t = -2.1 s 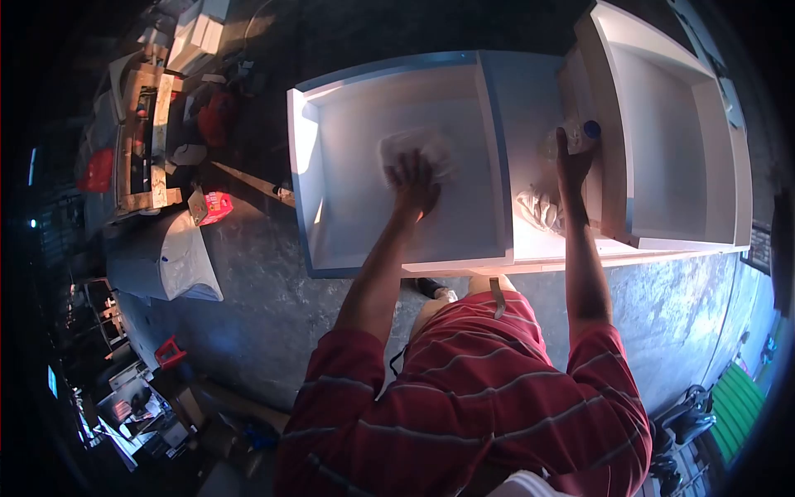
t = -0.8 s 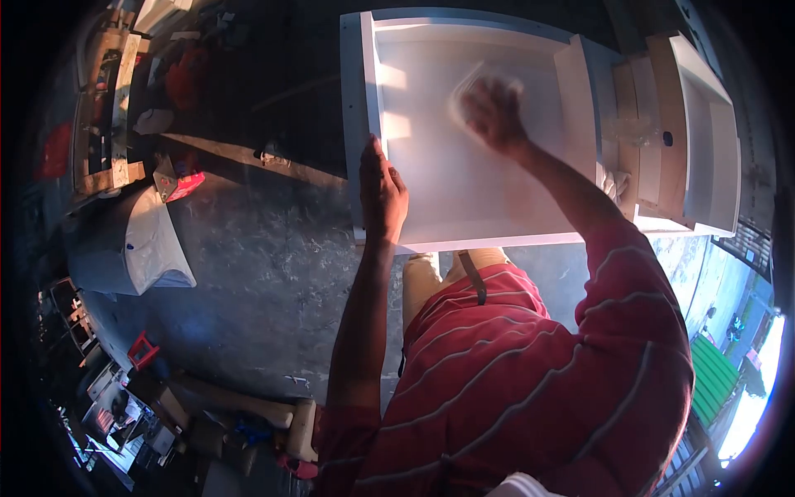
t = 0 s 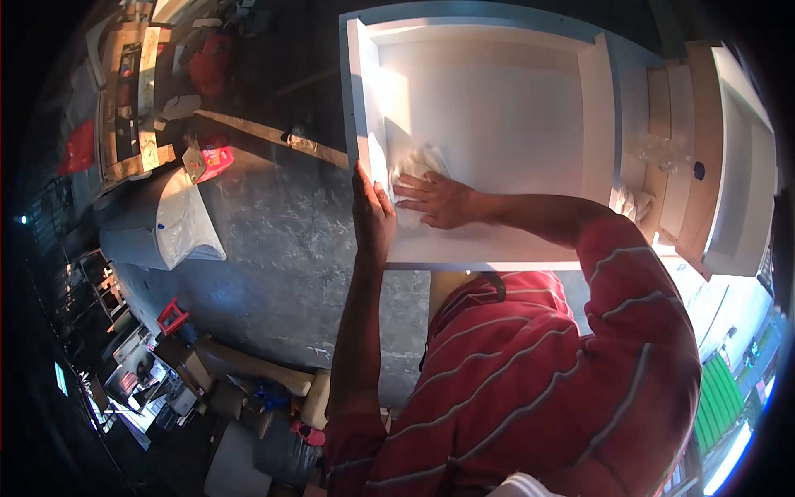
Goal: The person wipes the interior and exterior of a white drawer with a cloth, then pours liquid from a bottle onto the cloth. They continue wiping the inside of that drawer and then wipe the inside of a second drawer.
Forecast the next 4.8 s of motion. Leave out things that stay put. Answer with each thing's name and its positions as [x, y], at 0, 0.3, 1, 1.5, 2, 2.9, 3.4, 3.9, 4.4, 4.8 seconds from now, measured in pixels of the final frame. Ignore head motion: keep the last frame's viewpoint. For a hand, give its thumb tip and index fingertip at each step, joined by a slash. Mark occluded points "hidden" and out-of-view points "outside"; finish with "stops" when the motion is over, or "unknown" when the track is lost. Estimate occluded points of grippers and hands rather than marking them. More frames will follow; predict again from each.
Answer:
white wiping cloth: [419, 171] [402, 62] [423, 68] [414, 198] [427, 102] [548, 147] [381, 146] [358, 111] [362, 68] [403, 86]
right hand: [423, 216]/[404, 197] [388, 82]/[384, 58] [407, 84]/[405, 60] [433, 232]/[415, 227] [419, 141]/[404, 121] [529, 173]/[530, 143] [372, 141]/[380, 117] [345, 122]/[369, 89] [352, 68]/[370, 61] [406, 75]/[404, 64]

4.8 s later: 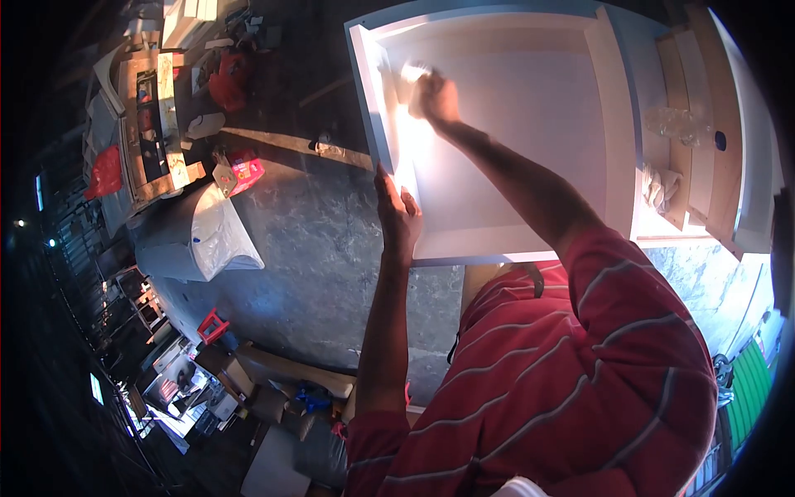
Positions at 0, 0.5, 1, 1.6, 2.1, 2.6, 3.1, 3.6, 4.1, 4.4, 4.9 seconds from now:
white wiping cloth: [416, 84] [435, 19] [503, 6] [612, 34] [625, 72] [602, 9] [609, 4] outside [605, 17] [634, 183] [560, 249]
white drawer: [499, 134] [502, 135] [502, 133] [513, 135] [513, 133] [505, 136] [496, 137] [497, 137] [503, 147] [502, 145] [512, 147]
right hand: [417, 74]/[413, 64] [447, 24]/[420, 7] [504, 22]/outside [615, 54]/[605, 35] [622, 85]/[621, 61] [594, 8]/[605, 4] outside outside/[607, 1] [604, 34]/[619, 24] [629, 200]/[649, 171] [552, 254]/[563, 230]

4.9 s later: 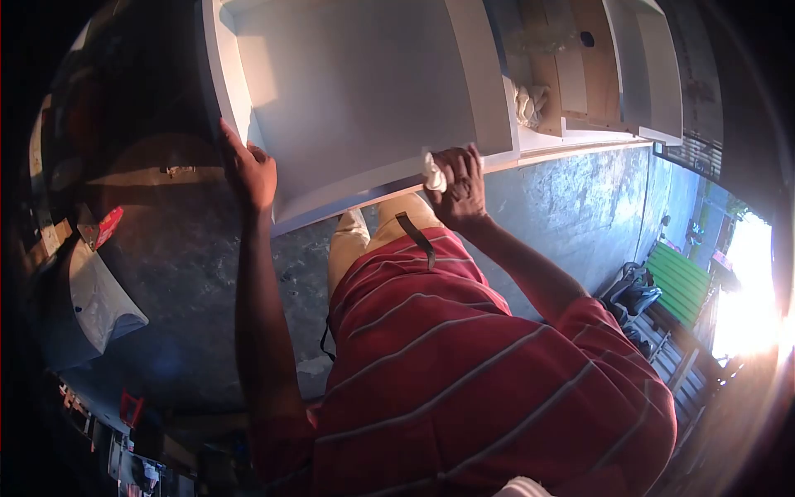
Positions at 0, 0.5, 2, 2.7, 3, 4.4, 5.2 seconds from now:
white wiping cloth: [436, 171] [379, 189] [290, 195] [426, 161] [358, 189] [464, 84] outside
right hand: [428, 181]/[433, 150] [386, 201]/[380, 174] [295, 200]/[282, 204] [429, 174]/[407, 166] [367, 198]/[344, 191] [466, 94]/[467, 96] [331, 8]/outside

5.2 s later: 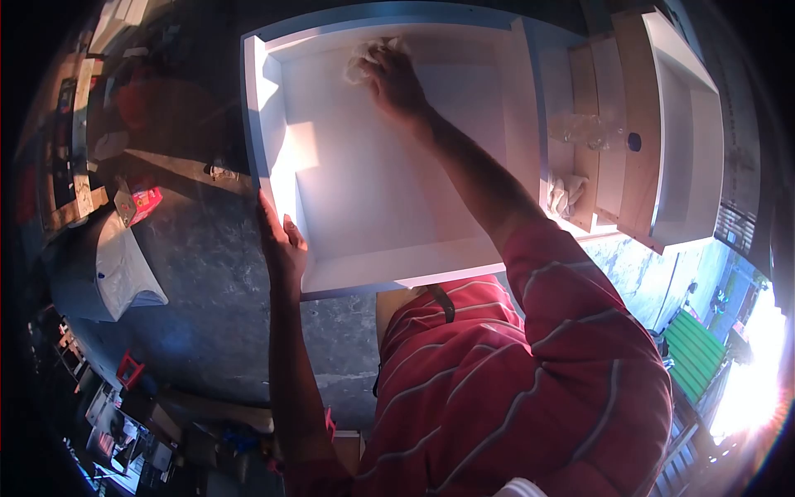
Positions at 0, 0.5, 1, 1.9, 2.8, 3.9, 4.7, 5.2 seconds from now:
white wiping cloth: [373, 60] [436, 14] [425, 71] [500, 8] [508, 6] [515, 18] [512, 10] [515, 11]
white drawer: [400, 155] [389, 147] [388, 141] [370, 145] [367, 150] [368, 149] [366, 154] [372, 155]
left hand: [286, 215]/[260, 188] [285, 213]/[258, 188] [284, 214]/[257, 189] [264, 111]/[240, 81] stops
right hand: [379, 71]/[373, 56] outside [448, 50]/[438, 54] [504, 5]/[508, 0] [502, 2]/outside [516, 21]/[536, 11] [501, 5]/[527, 13] [506, 17]/[524, 8]

